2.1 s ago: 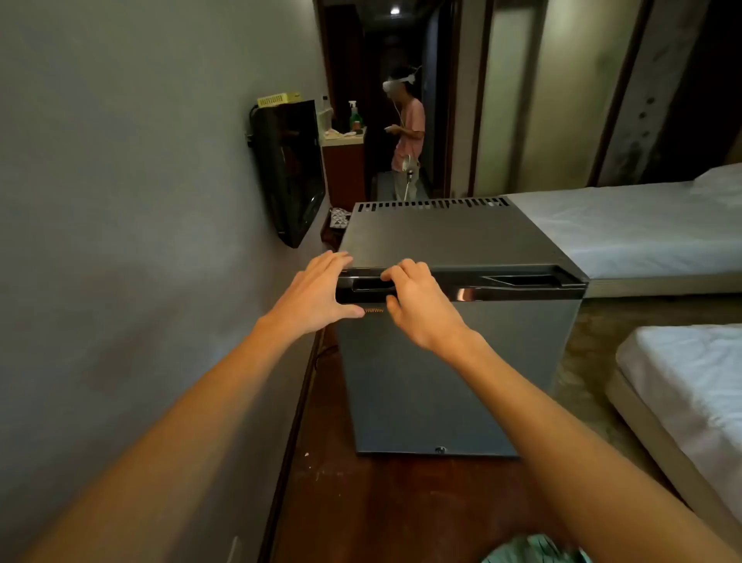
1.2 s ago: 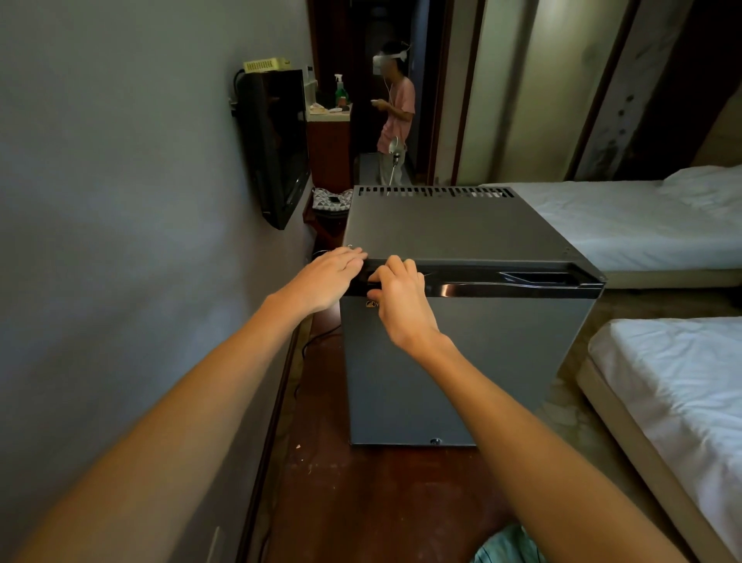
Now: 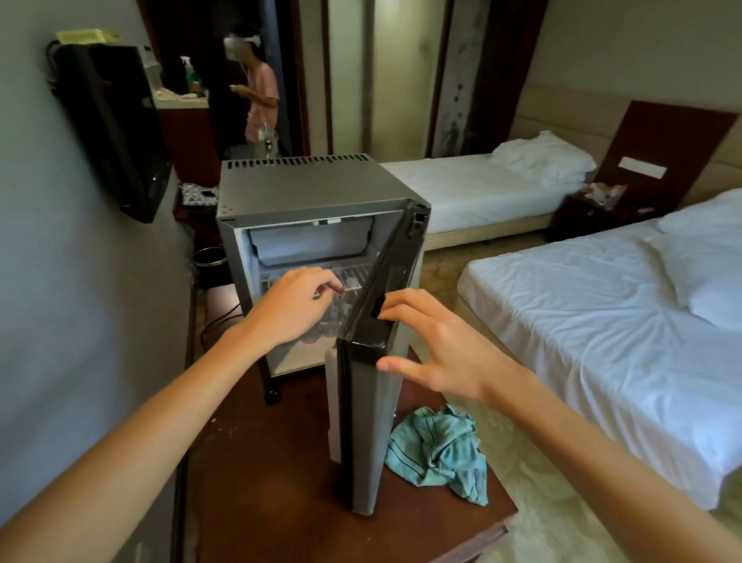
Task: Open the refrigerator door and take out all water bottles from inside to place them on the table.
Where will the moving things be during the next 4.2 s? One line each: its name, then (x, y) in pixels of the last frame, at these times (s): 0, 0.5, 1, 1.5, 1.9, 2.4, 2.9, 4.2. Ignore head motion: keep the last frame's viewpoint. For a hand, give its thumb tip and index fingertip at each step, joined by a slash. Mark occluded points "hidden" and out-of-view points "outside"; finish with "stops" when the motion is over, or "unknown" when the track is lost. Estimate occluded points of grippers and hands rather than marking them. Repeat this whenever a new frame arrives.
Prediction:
mini fridge door: (380, 360) (425, 358) (432, 341) (423, 335) stops
clear water bottle with white cap: hidden (328, 306) (328, 306) (328, 306) (328, 306) (328, 296) (336, 310) (218, 400)
clear water bottle with white cap: hidden (349, 301) (349, 301) (349, 301) (349, 301) (349, 301) (351, 301) (253, 375)
left hand: (331, 284)/(345, 285) (398, 334)/(416, 331) (389, 374)/(409, 375) (291, 333)/(304, 323) (325, 314)/(324, 301) (327, 302)/(328, 311) (339, 304)/(334, 300) (219, 388)/(213, 377)
right hand: (376, 360)/(380, 317) (458, 377)/(467, 324) (380, 389)/(376, 377) (320, 355)/(318, 343) (339, 329)/(338, 321) (356, 304)/(359, 295) (343, 304)/(352, 297) (244, 380)/(258, 353)

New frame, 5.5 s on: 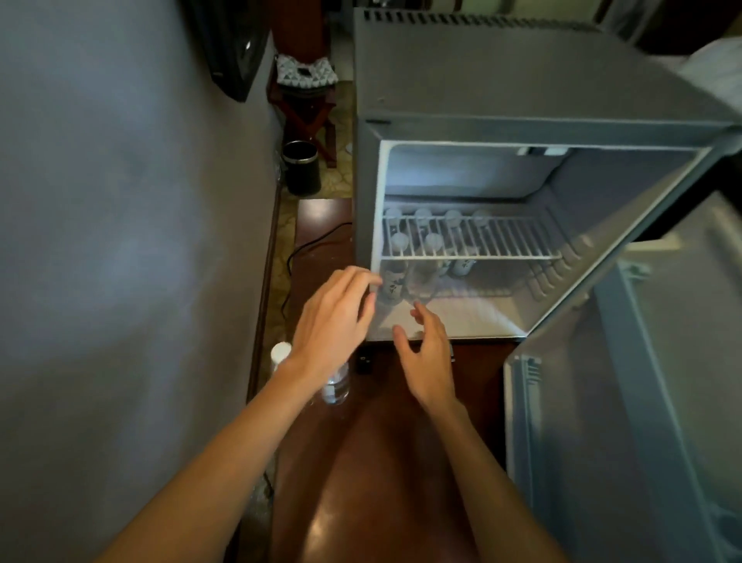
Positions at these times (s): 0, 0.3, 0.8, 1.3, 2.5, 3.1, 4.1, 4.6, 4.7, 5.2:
clear water bottle with white cap: (394, 270) (394, 270) (398, 255) (417, 294) (389, 369) (383, 362) stops
clear water bottle with white cap: (425, 268) (425, 268) (429, 261) (453, 297) (424, 361) (418, 363) stops
clear water bottle with white cap: (448, 240) (448, 240) (448, 240) (448, 240) (448, 240) (448, 240) (448, 240) (454, 233) (455, 238) (459, 264)
clear water bottle with white cap: (470, 246) (470, 246) (470, 246) (470, 246) (470, 246) (470, 246) (470, 246) (478, 234) (479, 239) (483, 259)
left hand: (372, 293)/(377, 284) (427, 296)/(421, 275) (408, 266)/(410, 272) (434, 307)/(412, 278) (408, 374)/(383, 348) (398, 374)/(378, 347) (445, 298)/(445, 292) (451, 269)/(449, 260) unknown
right hand: (396, 328)/(413, 304) (446, 275)/(454, 265) (412, 277)/(431, 252) (429, 308)/(456, 284) (409, 374)/(434, 337) (403, 377)/(426, 340) (477, 286)/(479, 276) (488, 255)/(477, 249) unknown

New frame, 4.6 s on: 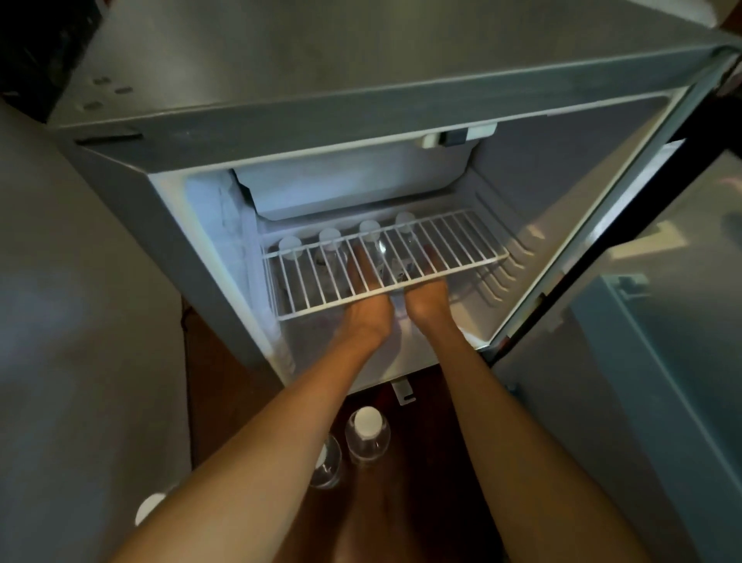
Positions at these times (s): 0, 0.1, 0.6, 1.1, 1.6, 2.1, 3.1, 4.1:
clear water bottle with white cap: (374, 253) (377, 260) (388, 296) (420, 339) (445, 453) outside outside outside
clear water bottle with white cap: (405, 245) (407, 250) (418, 271) (454, 323) (493, 403) outside outside outside

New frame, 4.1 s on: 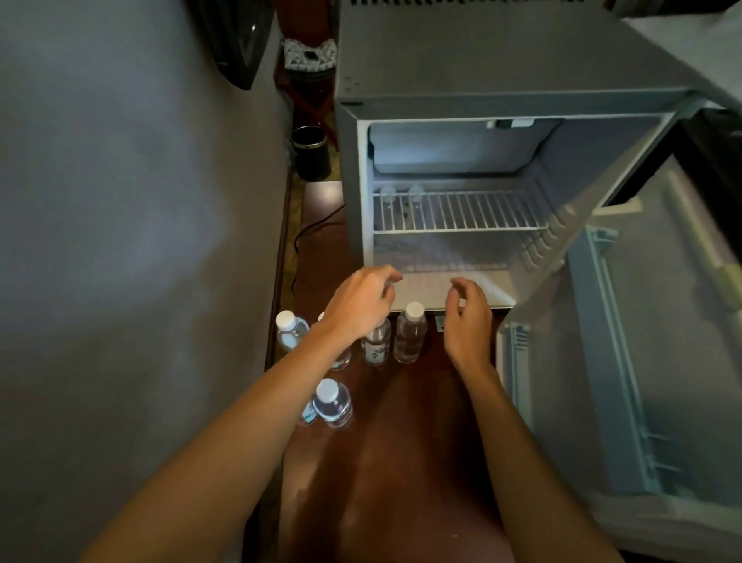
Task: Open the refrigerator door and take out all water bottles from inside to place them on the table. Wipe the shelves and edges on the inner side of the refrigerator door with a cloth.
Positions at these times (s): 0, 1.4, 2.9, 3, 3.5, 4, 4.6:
clear water bottle with white cap: (387, 217) (416, 231) (403, 380) (388, 389) (375, 396) stops
clear water bottle with white cap: (414, 216) (449, 233) (444, 387) (432, 389) (419, 389) (411, 385) (409, 388)
left hand: (388, 284)/(400, 274) (412, 236)/(410, 233) (417, 371)/(405, 349) (399, 380)/(387, 358) (380, 392)/(371, 369) (371, 382)/(370, 360) (463, 415)/(476, 386)
right hand: (454, 292)/(450, 282) (433, 247)/(435, 241) (423, 393)/(460, 358) (414, 397)/(447, 359) (403, 402)/(430, 362) (394, 400)/(418, 361) (423, 427)/(439, 403)

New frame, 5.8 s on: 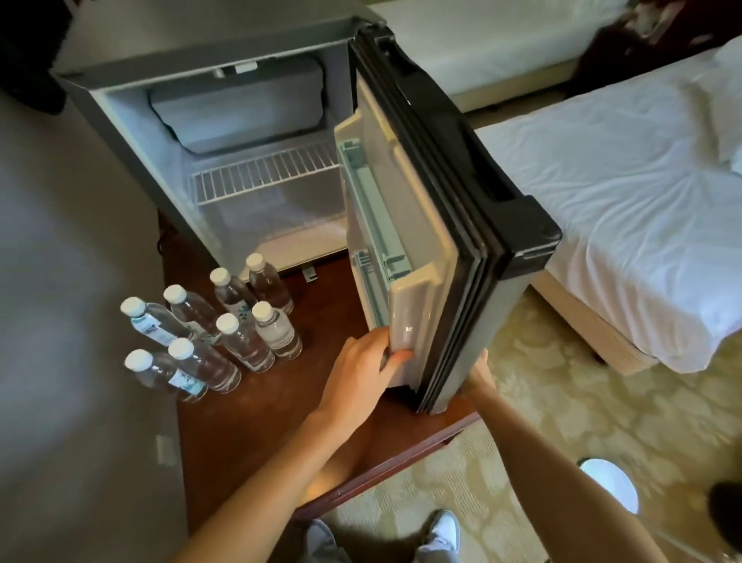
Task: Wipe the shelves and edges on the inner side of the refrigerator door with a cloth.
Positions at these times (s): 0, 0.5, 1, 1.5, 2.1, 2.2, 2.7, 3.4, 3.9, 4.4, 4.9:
mini fridge door: (417, 226) (415, 229) (476, 214) (495, 177) (512, 126) (512, 126) (512, 126) (512, 126) (481, 97) (475, 103) (474, 109)
green striped cloth: hidden (466, 387) (570, 319) (664, 286) (575, 273) (567, 270) (560, 281) (528, 211) (513, 157) (499, 122) (515, 87)
left hand: (409, 349)/(403, 346) (417, 349)/(403, 345) (516, 314)/(502, 315) (563, 277)/(557, 263) (509, 253)/(525, 253) (500, 254)/(516, 254) (478, 250)/(491, 249) (452, 28)/(462, 33) (450, 37)/(456, 12) (442, 44)/(449, 10) (442, 38)/(455, 3)
right hand: (437, 359)/(461, 332) (443, 348)/(447, 336) (561, 319)/(563, 303) (664, 277)/(686, 266) (585, 258)/(602, 239) (582, 256)/(596, 238) (579, 259)/(589, 250) (560, 193)/(561, 187) (537, 145)/(544, 133) (519, 93)/(525, 91) (549, 41)/(547, 46)

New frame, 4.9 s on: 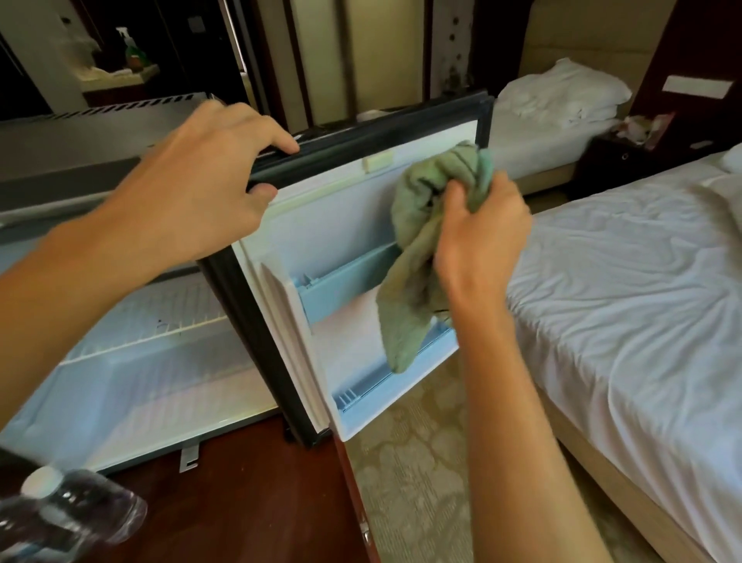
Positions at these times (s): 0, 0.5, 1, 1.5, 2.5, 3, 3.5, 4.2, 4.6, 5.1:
mini fridge door: (354, 273) (357, 264) (347, 259) (346, 254) (354, 254) (367, 273) (364, 273) (367, 275) stops
green striped cloth: (423, 238) (423, 235) (416, 234) (416, 238) (352, 280) (522, 260) (470, 255) (465, 274) (404, 304) (463, 285)
left hand: (278, 182)/(293, 136) (333, 159)/(330, 103) (327, 156)/(323, 106) (325, 152)/(321, 102) (329, 162)/(330, 114) (377, 282)/(379, 269) (349, 284)/(356, 269) (352, 285)/(356, 272) (348, 296)/(354, 281) (348, 294)/(354, 280)
right hand: (461, 179)/(463, 185) (451, 155)/(459, 162) (440, 155)/(444, 152) (416, 174)/(429, 170) (362, 227)/(371, 217) (545, 207)/(553, 216) (458, 238)/(487, 215) (459, 253)/(503, 226) (388, 309)/(417, 268) (466, 267)/(500, 249)

